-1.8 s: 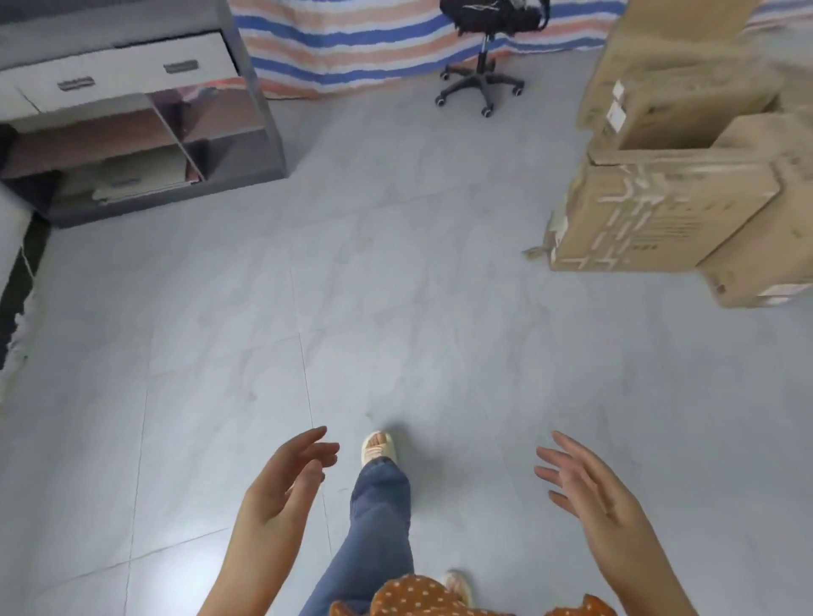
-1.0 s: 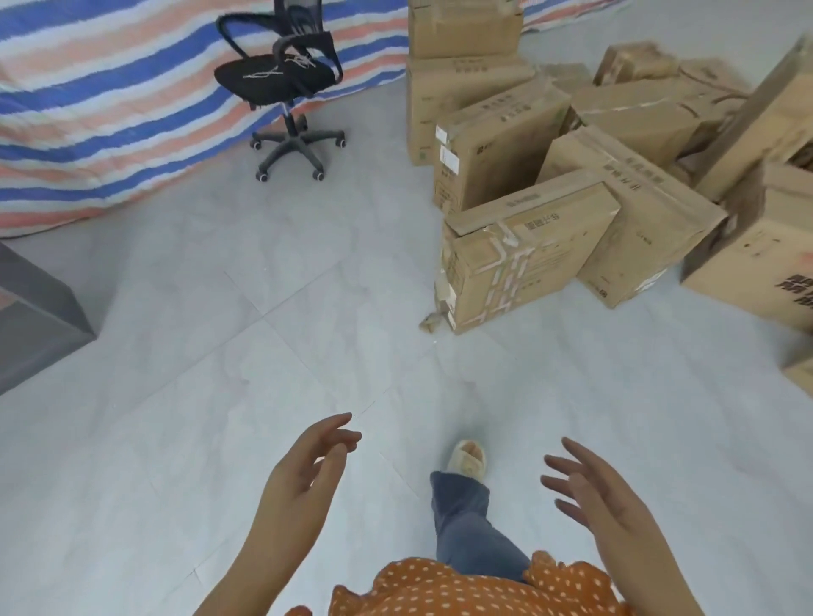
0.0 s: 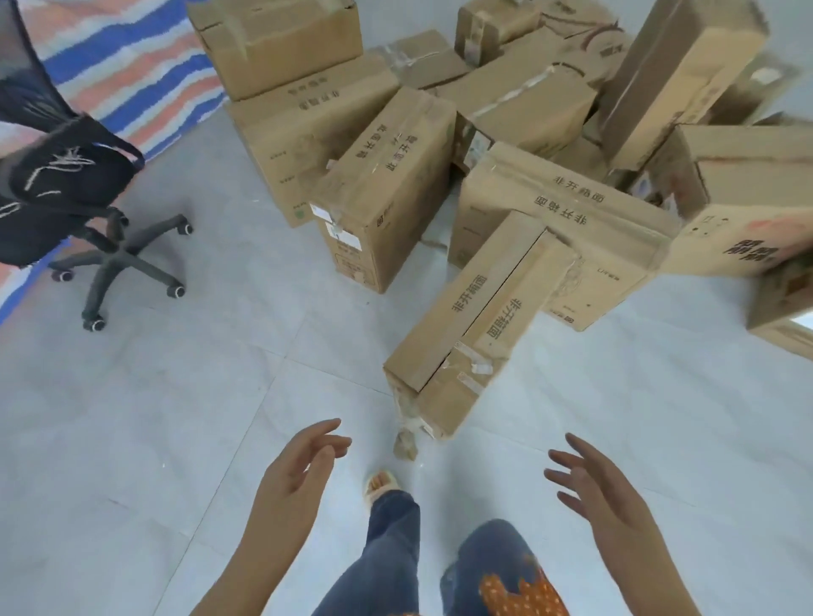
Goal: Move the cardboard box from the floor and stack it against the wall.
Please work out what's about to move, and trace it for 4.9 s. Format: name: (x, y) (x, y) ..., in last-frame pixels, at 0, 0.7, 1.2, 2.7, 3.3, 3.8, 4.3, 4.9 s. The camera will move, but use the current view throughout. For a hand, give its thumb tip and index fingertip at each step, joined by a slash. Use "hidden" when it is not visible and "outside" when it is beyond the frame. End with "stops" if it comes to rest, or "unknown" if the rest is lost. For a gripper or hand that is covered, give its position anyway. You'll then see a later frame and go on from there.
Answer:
long cardboard box with loose tape: (480, 320) (471, 333) (465, 332) outside hidden hidden hidden hidden
left hand: (323, 450)/(344, 429) (405, 352)/(402, 352) (397, 315)/(396, 316) outside unknown
right hand: (572, 473)/(557, 442) (455, 390)/(463, 385) (474, 360)/(484, 345) outside unknown

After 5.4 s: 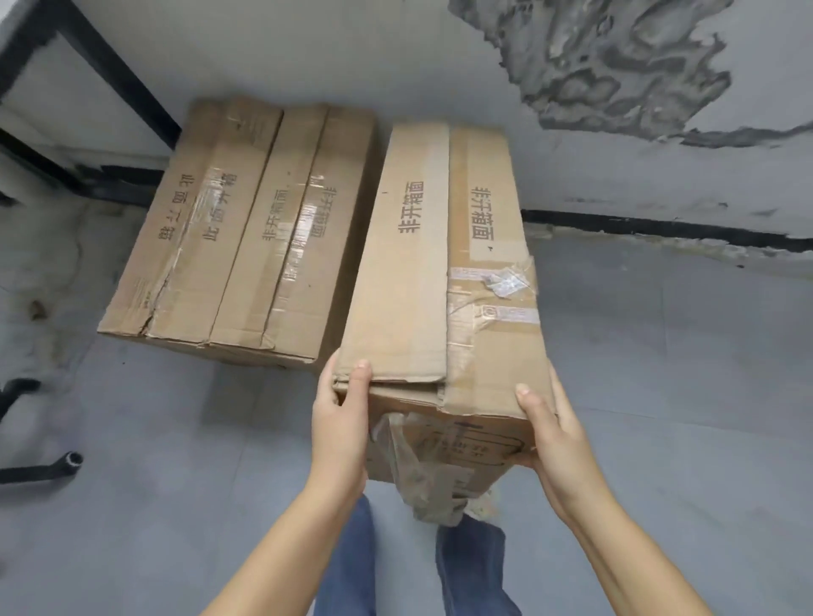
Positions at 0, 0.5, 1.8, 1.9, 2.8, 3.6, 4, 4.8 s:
long cardboard box with loose tape: (445, 292) (401, 287) (397, 247) (397, 247) (397, 247) hidden hidden hidden
left hand: (360, 363)/(349, 347) (336, 386)/(344, 390) (216, 498)/(231, 442) (183, 555)/(196, 488) outside unknown
right hand: (514, 388)/(521, 352) (438, 404)/(447, 377) (522, 541)/(524, 474) (574, 609)/(576, 530) unknown

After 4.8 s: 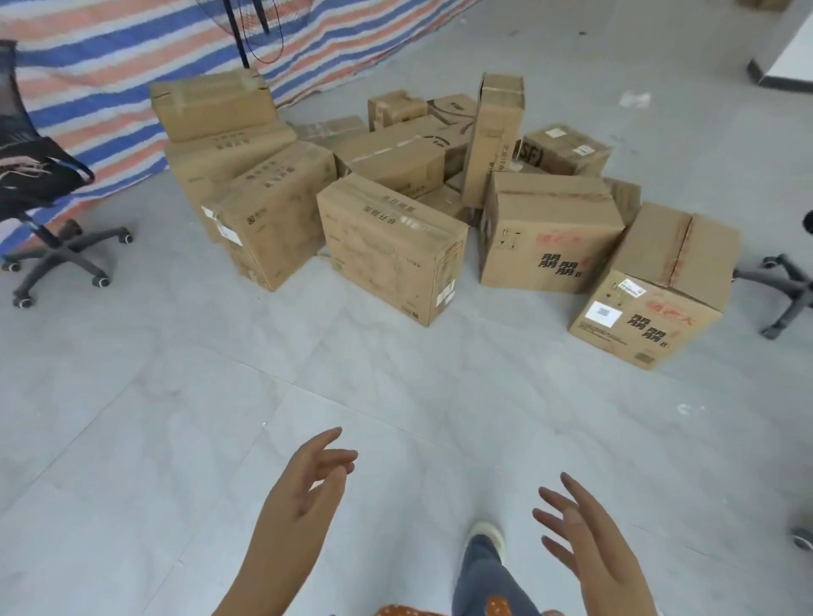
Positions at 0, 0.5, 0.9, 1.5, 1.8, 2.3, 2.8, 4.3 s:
long taped cardboard box: (391, 248) (391, 248) (391, 248) (391, 248) (391, 248) (400, 253) (376, 234) (33, 446)
left hand: (338, 474)/(349, 435) (462, 290)/(467, 263) (447, 170)/(451, 154) (426, 170)/(423, 157) (424, 207)/(420, 206) (425, 248)/(416, 254) (407, 222)/(401, 235) (88, 372)/(72, 391)
right hand: (566, 511)/(554, 479) (619, 304)/(606, 288) (568, 195)/(561, 185) (503, 144)/(495, 144) (472, 171)/(467, 173) (447, 226)/(443, 230) (432, 186)/(425, 189) (73, 276)/(53, 288)

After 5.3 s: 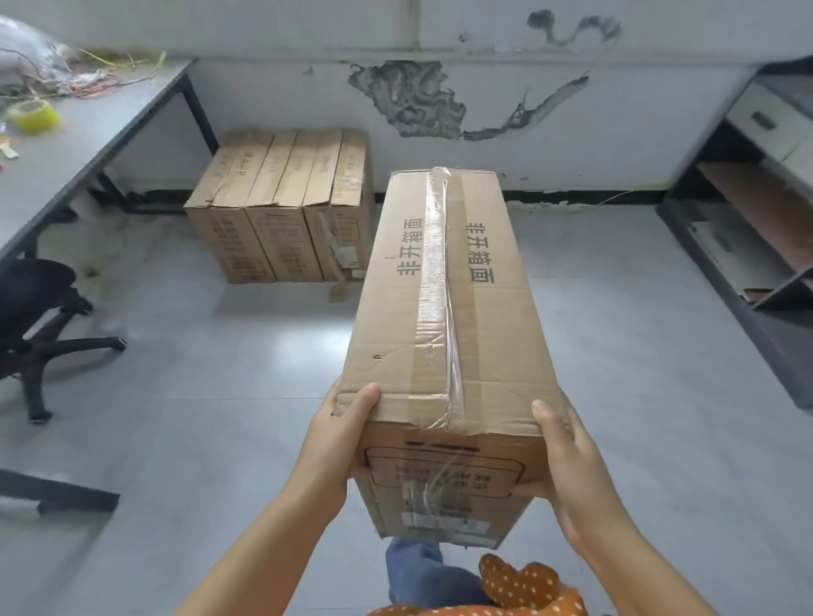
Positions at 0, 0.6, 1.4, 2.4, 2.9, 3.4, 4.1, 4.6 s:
long taped cardboard box: (447, 337) (356, 170) (413, 99) (396, 168) (387, 165) (390, 245) stops
left hand: (371, 387)/(375, 377) (302, 186)/(306, 187) (377, 101)/(374, 107) (375, 186)/(370, 192) (364, 196)/(364, 204) (357, 174)/(354, 183) (380, 103)/(383, 93) (385, 89)/(396, 82)
right hand: (541, 398)/(529, 379) (409, 187)/(410, 179) (449, 104)/(447, 104) (424, 189)/(426, 182) (412, 194)/(411, 191) (417, 170)/(418, 174) (474, 93)/(474, 96) (465, 125)/(478, 125)

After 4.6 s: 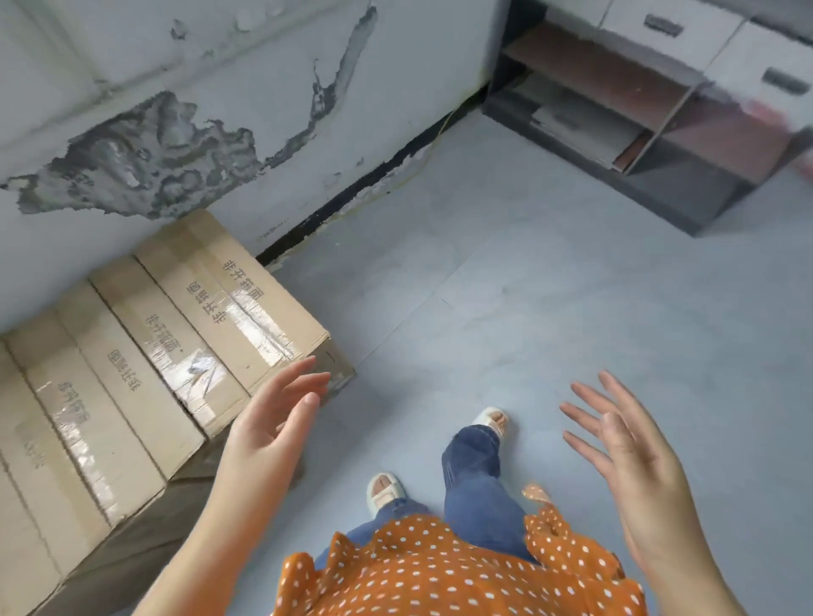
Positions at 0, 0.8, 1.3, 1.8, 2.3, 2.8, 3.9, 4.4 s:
left hand: (311, 392)/(321, 359) outside outside outside outside outside outside outside
right hand: (612, 417)/(599, 374) outside outside unknown

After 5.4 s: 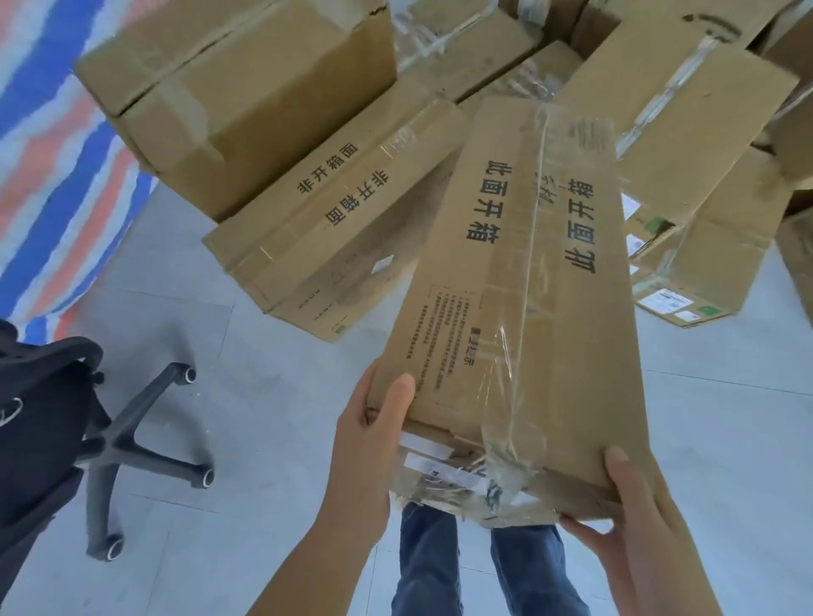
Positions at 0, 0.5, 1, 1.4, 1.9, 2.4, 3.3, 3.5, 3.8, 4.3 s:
long cardboard box with white labels: (527, 305) (532, 222) (485, 319) outside outside hidden hidden hidden hidden hidden
left hand: (405, 378)/(408, 355) (449, 582)/(459, 515) unknown
right hand: (609, 449)/(611, 418) outside unknown

